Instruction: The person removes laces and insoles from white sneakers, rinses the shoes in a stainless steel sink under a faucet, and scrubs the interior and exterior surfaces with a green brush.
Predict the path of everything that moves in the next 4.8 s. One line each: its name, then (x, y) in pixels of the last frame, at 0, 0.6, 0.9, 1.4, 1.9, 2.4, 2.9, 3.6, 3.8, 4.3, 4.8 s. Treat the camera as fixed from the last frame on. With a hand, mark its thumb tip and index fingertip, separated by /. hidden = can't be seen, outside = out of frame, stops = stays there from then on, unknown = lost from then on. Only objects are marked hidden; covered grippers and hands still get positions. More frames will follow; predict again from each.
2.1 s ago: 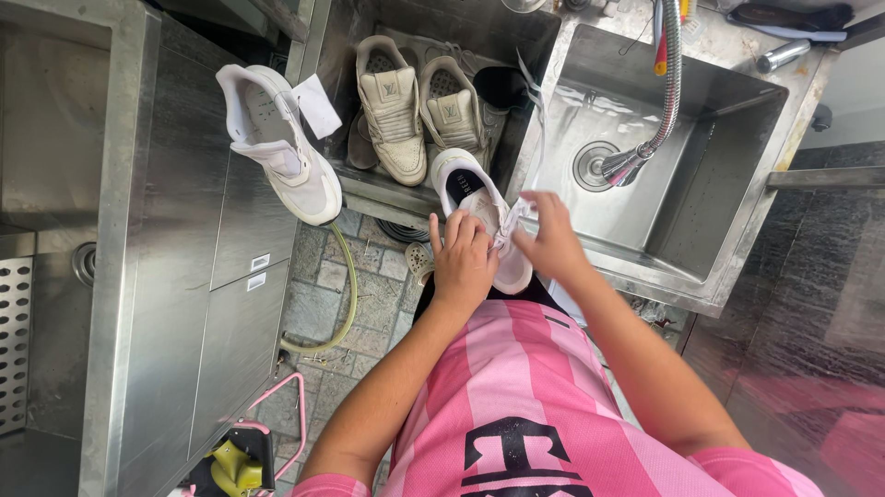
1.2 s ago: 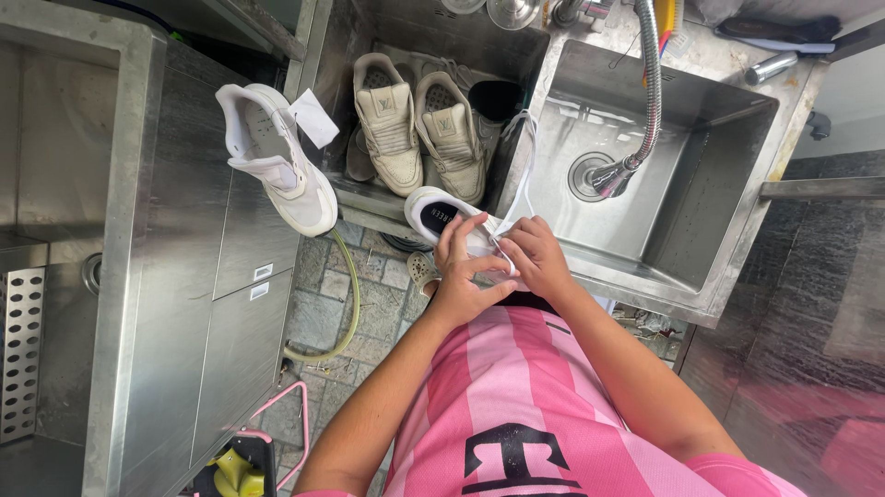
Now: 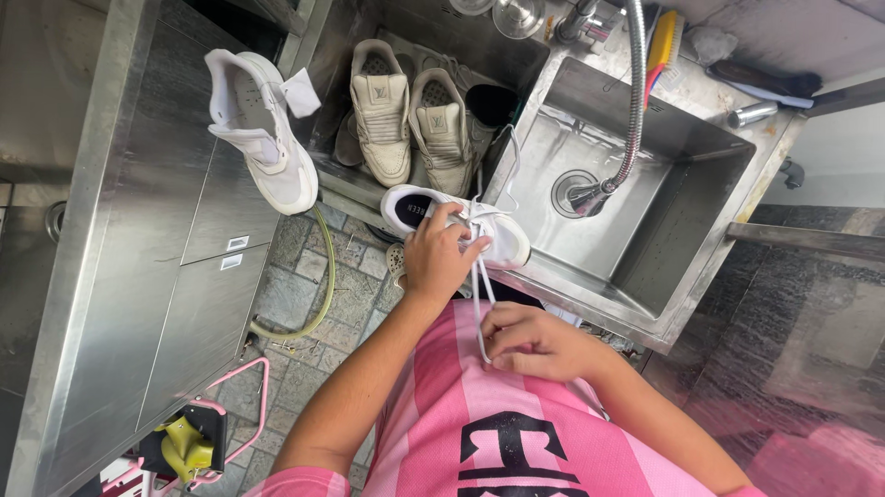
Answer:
white shoelace: (480, 269) (483, 229) (486, 254) (501, 241) (488, 234) (493, 231) (498, 233) (496, 269) (501, 259) (508, 236) (584, 281)
green insole with black top: (413, 210) (415, 213) (412, 215) (429, 214) (424, 213) (424, 215) (426, 212) (426, 210) (429, 209) (433, 211) (424, 212)
left hand: (481, 242)/(467, 240) (513, 306)/(494, 299) (465, 245)/(457, 225) (492, 249)/(472, 233) (480, 243)/(473, 236) (477, 242)/(474, 233) (474, 244)/(468, 238) (488, 249)/(469, 241) (473, 238)/(467, 237) (458, 260)/(473, 233) (449, 244)/(475, 221)
right hand: (502, 365)/(499, 366) (479, 248)/(479, 253) (517, 303)/(518, 299) (493, 267)/(511, 256) (489, 244)/(493, 226) (491, 239)/(494, 237) (505, 238)/(500, 237) (586, 258)/(589, 274) (535, 261)/(544, 261) (506, 278)/(508, 270) (633, 304)/(646, 303)

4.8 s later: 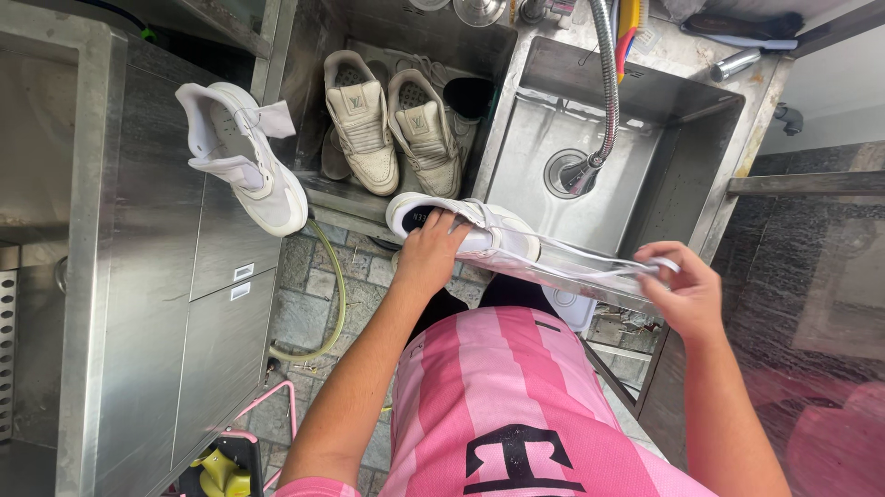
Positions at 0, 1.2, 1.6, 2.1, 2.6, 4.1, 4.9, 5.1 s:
white sneaker: (467, 231) (469, 231) (470, 229) (467, 236) (470, 236) (475, 236) (452, 240) (460, 244)
white shoelace: (588, 262) (620, 228) (653, 248) (509, 237) (505, 255) (533, 192) (452, 87) (452, 87)
green insole with black top: (418, 218) (420, 221) (422, 217) (424, 219) (426, 221) (432, 222) (433, 238) (460, 244)
left hand: (448, 247)/(470, 220) (454, 245)/(473, 221) (460, 255)/(467, 233) (476, 268)/(472, 234) (479, 272)/(474, 235) (481, 262)/(461, 229) (457, 266)/(448, 267) (443, 242)/(447, 228)
right hand: (641, 279)/(653, 275) (730, 228)/(728, 225) (786, 216)/(774, 229) (512, 237)/(511, 233) (490, 281)/(501, 278) (550, 221)/(546, 237) (479, 266)/(462, 245) (502, 259)/(497, 252)

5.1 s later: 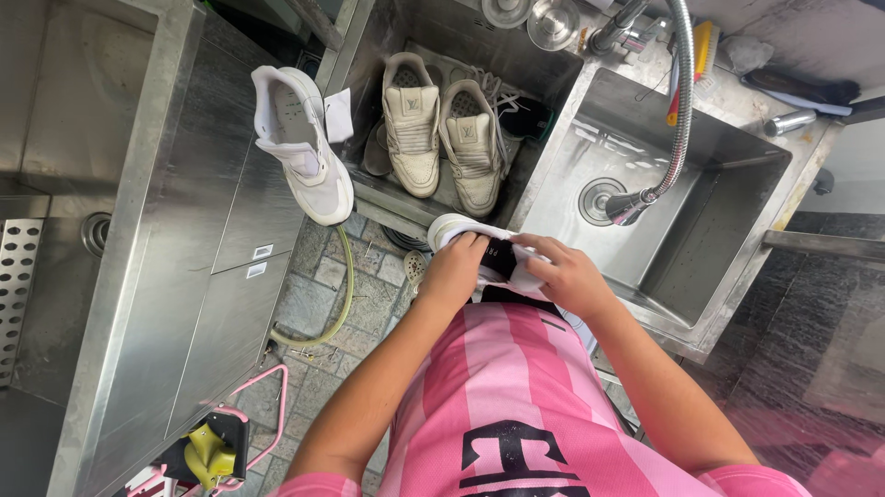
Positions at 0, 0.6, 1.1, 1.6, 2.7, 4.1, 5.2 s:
white sneaker: (498, 257) (509, 261) (510, 263) (514, 263) (507, 265) (518, 277) (496, 282)
left hand: (480, 252)/(485, 239) (485, 264)/(487, 262) (503, 276)/(500, 273) (508, 275)/(507, 269) (499, 271)/(498, 266) (506, 303)/(506, 300) (487, 280)/(497, 268)
right hand: (538, 277)/(535, 269) (534, 289)/(551, 270) (531, 290)/(552, 269) (530, 296)/(547, 268) (529, 295)/(546, 265) (564, 227)/(520, 234) (521, 289)/(515, 212)

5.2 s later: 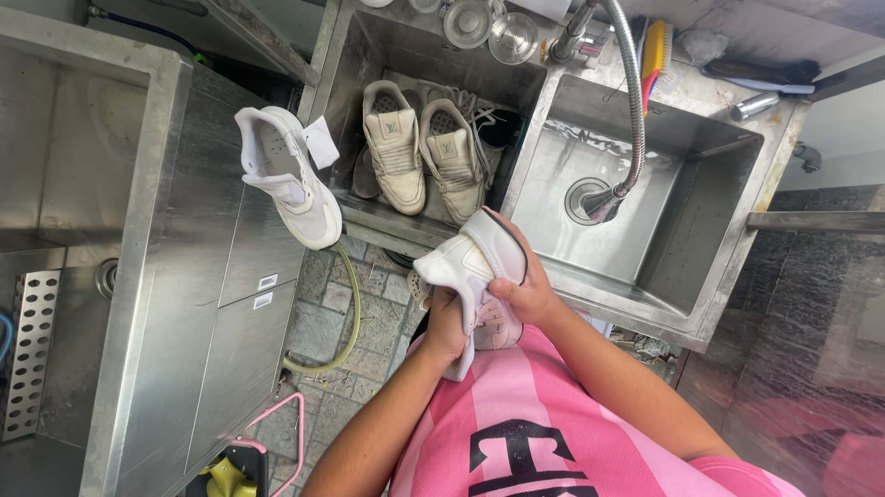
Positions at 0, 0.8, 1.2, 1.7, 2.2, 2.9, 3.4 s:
white sneaker: (477, 283) (475, 274) (494, 265) (527, 261) (592, 274) (619, 273) (465, 273)
green insole with black top: hidden hidden (473, 304) (428, 306) (424, 132) (489, 154) (489, 154)
left hand: (471, 283)/(481, 270) (461, 257)/(477, 245) (477, 281)/(483, 287) (330, 267)/(370, 281) (442, 200)/(467, 193) (527, 211)/(525, 199) (456, 296)/(447, 262)
right hand: (494, 287)/(487, 214) (500, 267)/(496, 207) (543, 236)/(513, 194) (582, 209)/(524, 191) (675, 240)/(610, 208) (702, 241)/(640, 216) (489, 206)/(477, 207)

